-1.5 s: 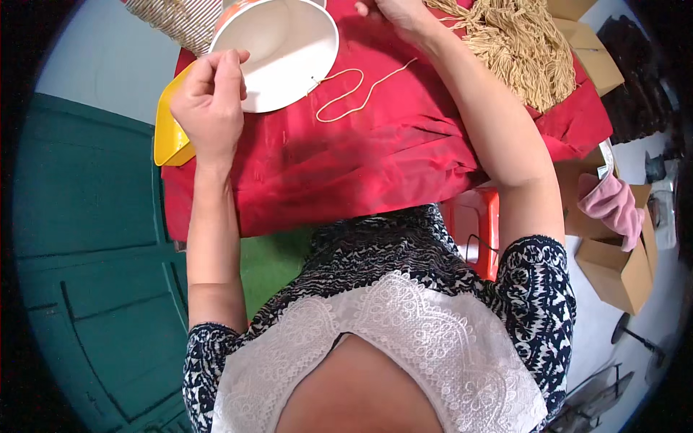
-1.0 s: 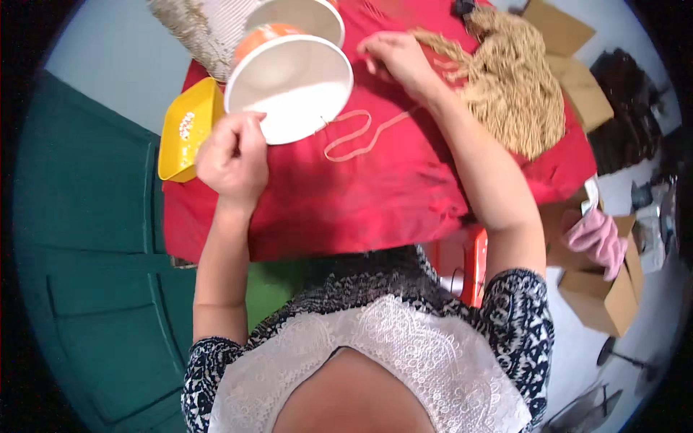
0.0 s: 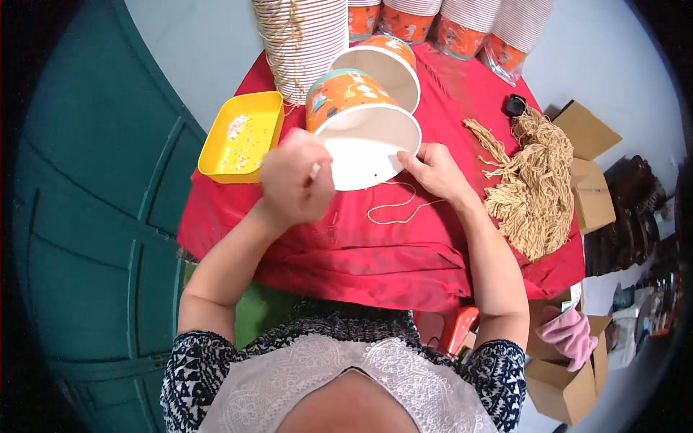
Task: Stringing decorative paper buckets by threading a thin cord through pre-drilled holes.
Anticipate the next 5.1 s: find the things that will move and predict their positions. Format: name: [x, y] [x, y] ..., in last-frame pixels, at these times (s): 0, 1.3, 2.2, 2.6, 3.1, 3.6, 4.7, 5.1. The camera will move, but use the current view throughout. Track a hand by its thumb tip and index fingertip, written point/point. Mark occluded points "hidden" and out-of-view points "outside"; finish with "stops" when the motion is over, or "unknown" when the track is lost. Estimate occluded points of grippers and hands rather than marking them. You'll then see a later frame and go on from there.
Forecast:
orange patterned paper bucket: [361, 129] [328, 136] [335, 134] [339, 134] [342, 134] [346, 134] [329, 121] [319, 152]
left hand: [325, 160]/[326, 159] [358, 188]/[355, 185] [359, 184]/[353, 184] [362, 191]/[355, 191] [368, 186]/[370, 190] [377, 180]/[377, 187] [355, 171]/[359, 157] [323, 117]/[320, 105]
right hand: [399, 156]/[400, 160] [382, 188]/[384, 185] [394, 196]/[396, 202] [384, 175]/[390, 189] [387, 179]/[394, 194] [396, 192]/[405, 204] [388, 154]/[395, 163] [380, 144]/[387, 145]

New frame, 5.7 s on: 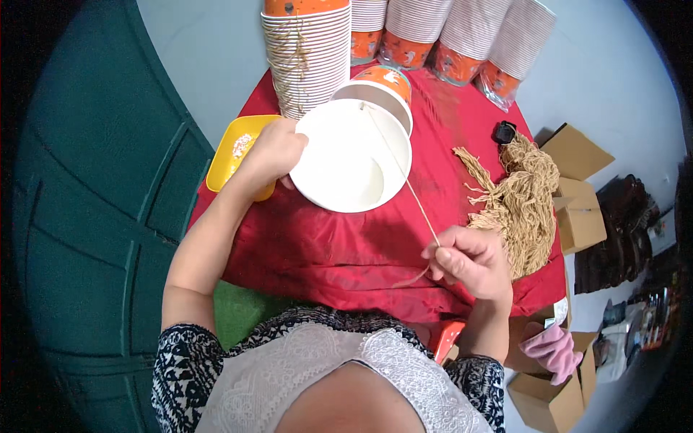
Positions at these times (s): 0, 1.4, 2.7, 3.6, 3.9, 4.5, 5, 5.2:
orange patterned paper bucket: [350, 155] [349, 180] stops
thin tan cord: [412, 191] [384, 214] [388, 205] [387, 199] stops
left hand: [300, 139]/[307, 147] [353, 258]/[346, 256] [345, 186]/[350, 185] [360, 211]/[371, 212] [362, 213]/[360, 215] [363, 205]/[367, 209] [363, 208]/[354, 211] [356, 186]/[349, 187]
right hand: [437, 253]/[428, 257] [400, 259]/[410, 224] [371, 233]/[380, 240] [370, 221]/[376, 223] [370, 217]/[374, 221] [369, 218]/[375, 220] [370, 217]/[376, 218] [375, 227]/[383, 225]

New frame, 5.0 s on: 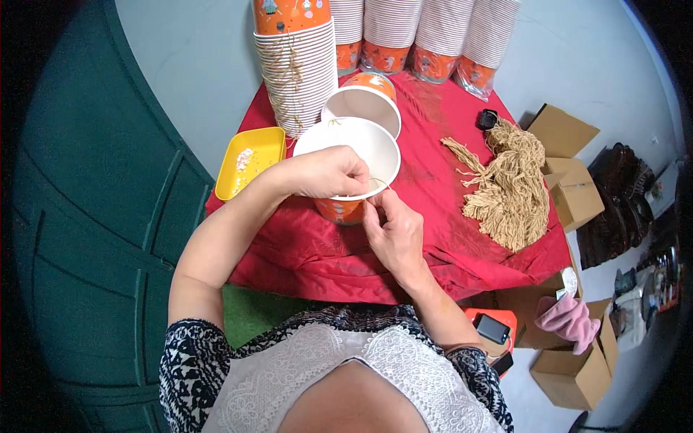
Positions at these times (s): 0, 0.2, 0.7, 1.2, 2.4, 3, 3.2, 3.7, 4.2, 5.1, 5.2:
orange patterned paper bucket: [346, 168] [346, 169] [339, 159] [337, 150] [348, 154] stops
thin tan cord: [379, 181] [379, 183] [374, 160] [379, 145] [386, 155] [388, 163] [384, 164] [385, 160] [377, 161] stops
left hand: [362, 195]/[355, 200] [354, 176]/[347, 179] [364, 171]/[360, 178] [369, 144]/[371, 156] [387, 162]/[382, 165] [384, 159]/[382, 162] [383, 162]/[380, 162] [379, 166]/[378, 160] [370, 163]/[368, 157] stops
right hand: [369, 203]/[375, 203] [376, 212]/[382, 208] [382, 170]/[385, 166] [386, 160]/[391, 160] [396, 164]/[397, 158] [389, 170]/[398, 171] [389, 171]/[395, 170] [392, 161]/[389, 157] [388, 163]/[385, 160] [382, 164]/[381, 163] [381, 164]/[378, 164]

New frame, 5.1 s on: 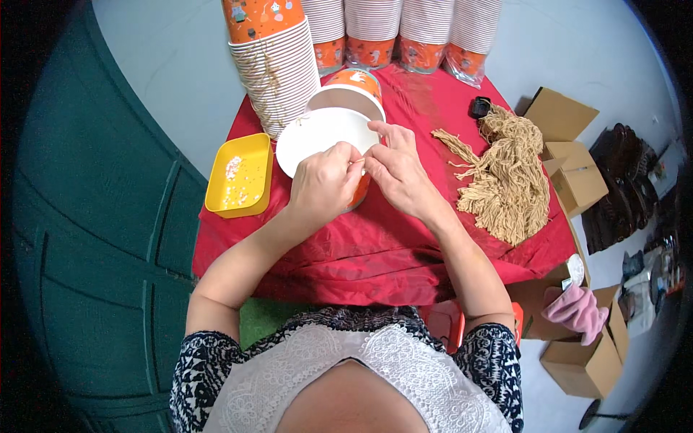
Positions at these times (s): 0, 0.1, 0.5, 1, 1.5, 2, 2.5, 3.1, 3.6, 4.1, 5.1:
right hand: [369, 163]/[369, 162] [368, 163]/[366, 163] [372, 158]/[365, 161] [369, 160]/[362, 166] [373, 157]/[364, 161] [364, 158]/[360, 158] [374, 168]/[374, 164] [378, 173]/[383, 171] [369, 170]/[371, 167] [372, 167]/[374, 167] [367, 172]/[373, 172]

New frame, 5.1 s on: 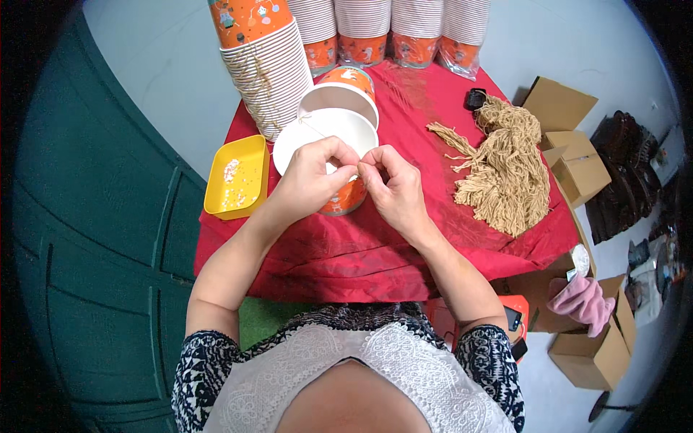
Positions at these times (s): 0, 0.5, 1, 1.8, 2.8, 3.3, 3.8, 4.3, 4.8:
orange patterned paper bucket: [328, 159] [329, 158] [328, 158] [323, 159] [330, 160] [327, 162] [311, 119] [278, 131] [291, 148]
thin tan cord: [356, 168] [360, 167] [356, 166] [352, 170] [362, 160] [351, 161] [337, 181] [315, 190] [354, 195]
left hand: [352, 168]/[352, 165] [354, 167]/[351, 167] [353, 167]/[353, 165] [345, 169]/[344, 160] [339, 183]/[338, 181] [283, 171]/[279, 164] [277, 177]/[259, 156] [287, 181]/[211, 149] [310, 218]/[214, 162]
right hand: [362, 168]/[368, 167] [371, 169]/[374, 167] [366, 176]/[370, 171] [364, 167]/[359, 174] [384, 156]/[389, 160] [386, 179]/[370, 155] [356, 172]/[355, 164] [337, 190]/[329, 179] [355, 108]/[376, 94]

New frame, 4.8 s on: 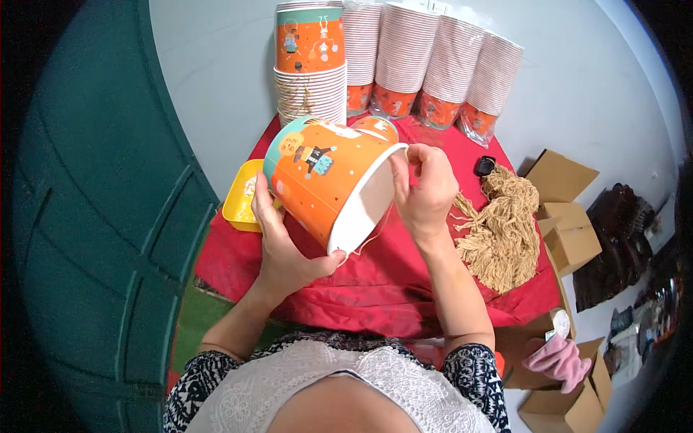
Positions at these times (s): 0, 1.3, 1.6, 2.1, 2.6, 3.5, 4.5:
orange patterned paper bucket: [330, 182] [351, 153] [330, 145] [236, 42] outside [298, 34] [305, 34]
thin tan cord: [376, 234] [399, 165] [388, 135] [231, 120] [263, 45] [264, 67] [299, 71]
left hand: [330, 246]/[257, 175] [348, 173]/[286, 122] [341, 186]/[268, 124] [246, 78]/[217, 11] [298, 16]/outside [309, 18]/outside [302, 4]/[296, 8]
right hand: [390, 159]/[411, 152] [342, 212]/[349, 210] [339, 213]/[346, 213] [349, 227]/[350, 220] [358, 234]/[356, 232] [353, 240]/[351, 236] [351, 245]/[351, 242]

